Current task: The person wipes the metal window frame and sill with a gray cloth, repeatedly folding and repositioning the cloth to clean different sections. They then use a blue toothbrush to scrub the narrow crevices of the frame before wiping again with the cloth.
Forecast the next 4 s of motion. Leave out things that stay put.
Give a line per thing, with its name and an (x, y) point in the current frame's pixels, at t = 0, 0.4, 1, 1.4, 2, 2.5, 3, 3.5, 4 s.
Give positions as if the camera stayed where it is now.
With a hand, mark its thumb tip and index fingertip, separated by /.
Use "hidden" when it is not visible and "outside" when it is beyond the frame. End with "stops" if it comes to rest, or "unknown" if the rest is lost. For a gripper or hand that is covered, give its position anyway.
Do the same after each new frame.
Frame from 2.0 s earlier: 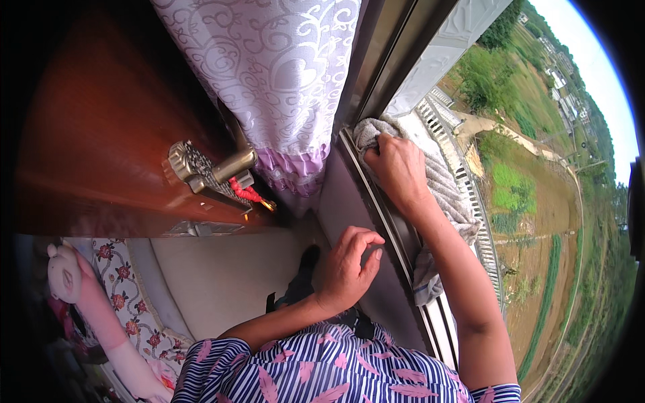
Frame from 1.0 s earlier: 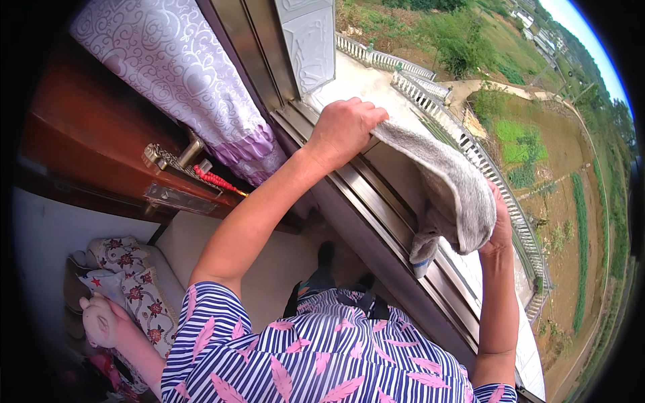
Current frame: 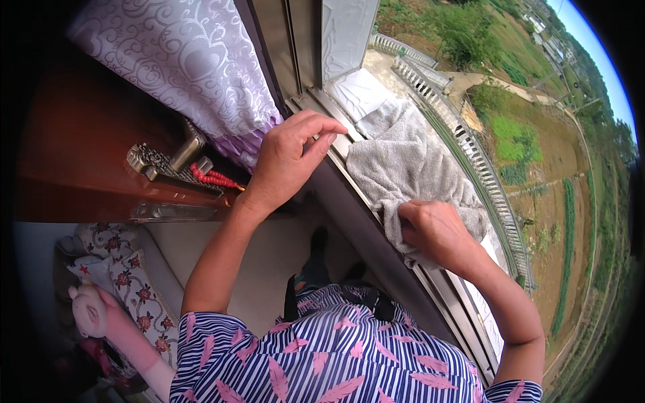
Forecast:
gray cloth: (408, 171) (428, 189) (439, 207) (429, 199) (463, 209) (449, 219) (453, 210) (448, 225) (442, 201)
left hand: (333, 138)/(342, 132) (387, 202)/(389, 193) (360, 176)/(356, 166) (353, 141)/(344, 138) (350, 149)/(340, 145) (351, 161)/(341, 157) (369, 154)/(352, 148) (380, 210)/(384, 202) (382, 206)/(382, 190)
right hand: (409, 233)/(412, 224) (425, 270)/(429, 257) (431, 289)/(444, 284) (477, 258)/(482, 261) (527, 282)/(529, 294) (490, 300)/(498, 293) (477, 266)/(481, 264) (411, 259)/(422, 256) (407, 237)/(410, 235)

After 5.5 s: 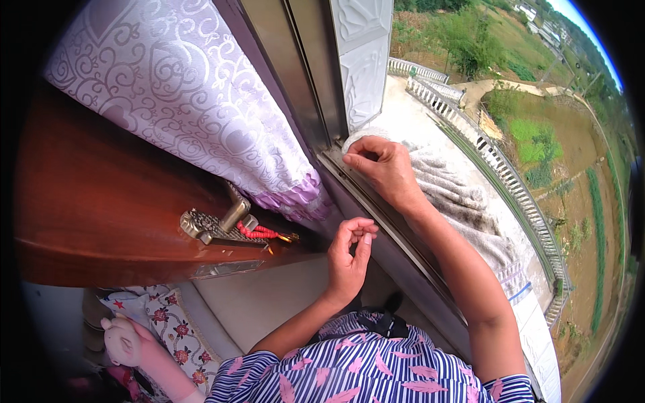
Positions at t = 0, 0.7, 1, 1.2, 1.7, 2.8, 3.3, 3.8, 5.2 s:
gray cloth: (453, 196) (453, 196) (453, 196) (453, 196) (445, 187) (488, 219) (555, 210) (432, 213) (416, 181)
left hand: (369, 236)/(367, 223) (332, 197)/(333, 189) (326, 188)/(326, 177) (321, 187)/(321, 175) (353, 204)/(347, 187) (472, 221)/(470, 201) (625, 158)/(619, 150) (449, 297)/(455, 264) (359, 221)/(346, 199)
right hand: (352, 160)/(350, 155) (342, 175)/(336, 167) (341, 173)/(344, 169) (389, 126)/(390, 115) (358, 159)/(362, 145) (524, 170)/(508, 165) (552, 253)/(547, 228) (392, 186)/(397, 175) (346, 162)/(348, 162)

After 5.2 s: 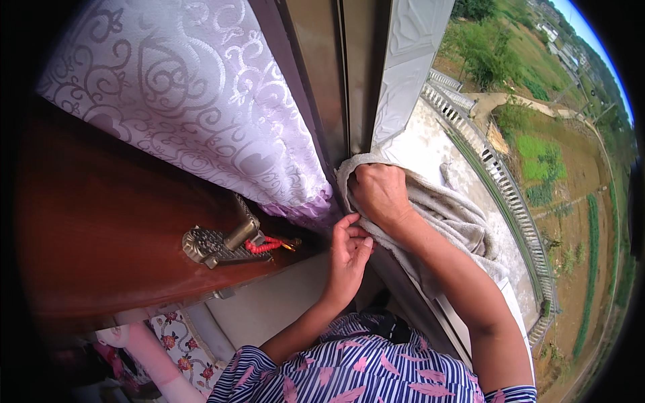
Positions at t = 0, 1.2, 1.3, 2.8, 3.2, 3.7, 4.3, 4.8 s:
gray cloth: (433, 210) (440, 209) (439, 209) (445, 212) (452, 226) (471, 253) (521, 228) (551, 256)
left hand: (369, 241)/(358, 215) (372, 247)/(373, 224) (371, 245)/(371, 223) (361, 236)/(364, 221) (347, 222)/(351, 210) (418, 303)/(400, 256) (607, 217)/(620, 187) (480, 141)/(508, 141)
right hand: (363, 177)/(364, 176) (368, 189)/(371, 186) (369, 189)/(370, 185) (377, 189)/(375, 167) (390, 211)/(389, 197) (449, 281)/(437, 268) (523, 250)/(517, 222) unknown

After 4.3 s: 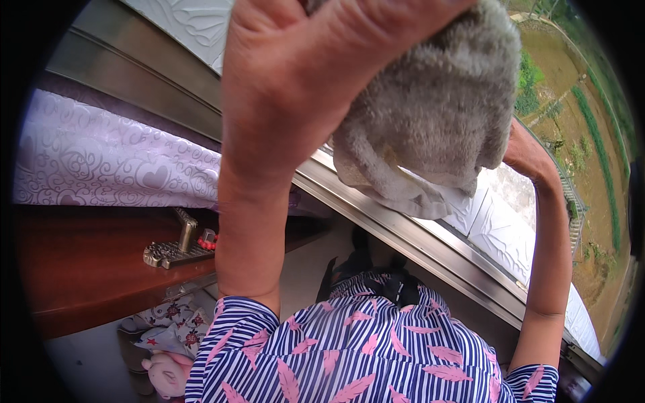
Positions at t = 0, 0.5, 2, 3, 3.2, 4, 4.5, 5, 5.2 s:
gray cloth: (428, 116) (464, 123) (508, 234) (469, 250) (460, 231) (402, 180) (452, 246) (408, 213) (369, 189)
left hand: outside (309, 58)/(343, 37) (480, 259)/(475, 256) (435, 305)/(446, 291) (404, 266)/(407, 249) (314, 186)/(309, 180) (429, 285)/(432, 270) (307, 192)/(301, 185) (280, 168)/(271, 165)

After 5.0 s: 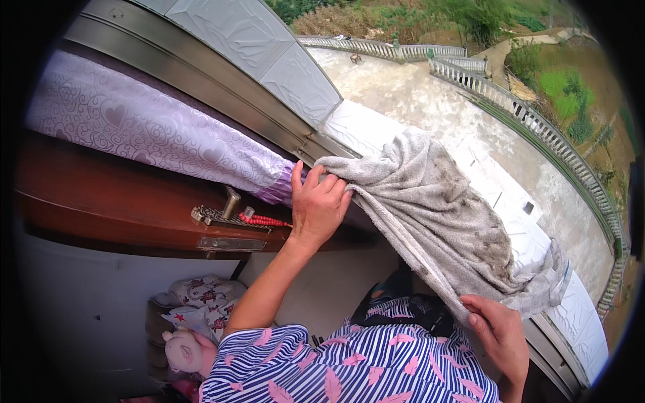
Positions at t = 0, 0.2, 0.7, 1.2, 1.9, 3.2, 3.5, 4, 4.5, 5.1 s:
gray cloth: (438, 217) (408, 194) (413, 172) (407, 153) (421, 213) hidden hidden hidden hidden hidden
left hand: (349, 193)/(344, 186) (328, 170)/(320, 167) (330, 148)/(321, 147) (401, 203)/(413, 173) (366, 233)/(375, 216) outside outside outside unknown
right hand: (467, 320)/(466, 301) (438, 284)/(433, 272) (442, 177)/(434, 163) (376, 127)/(366, 116) (377, 188)/(375, 181) outside/(347, 395) outside outside unknown

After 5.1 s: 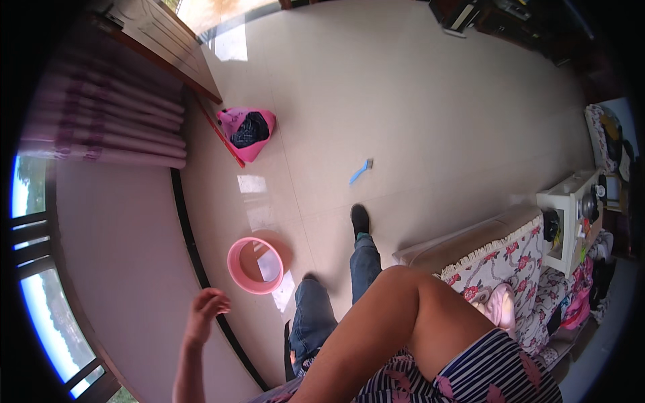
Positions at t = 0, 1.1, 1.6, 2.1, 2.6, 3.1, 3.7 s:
blue scrubbing brush: (361, 171) (314, 232) (265, 322) (222, 401) outside outside outside
left hand: (221, 297)/(225, 296) (335, 285)/(330, 281) (250, 346)/(252, 338) outside outside outside outside
right hand: outside (322, 243)/(321, 244) (274, 342)/(260, 341) outside outside outside outside

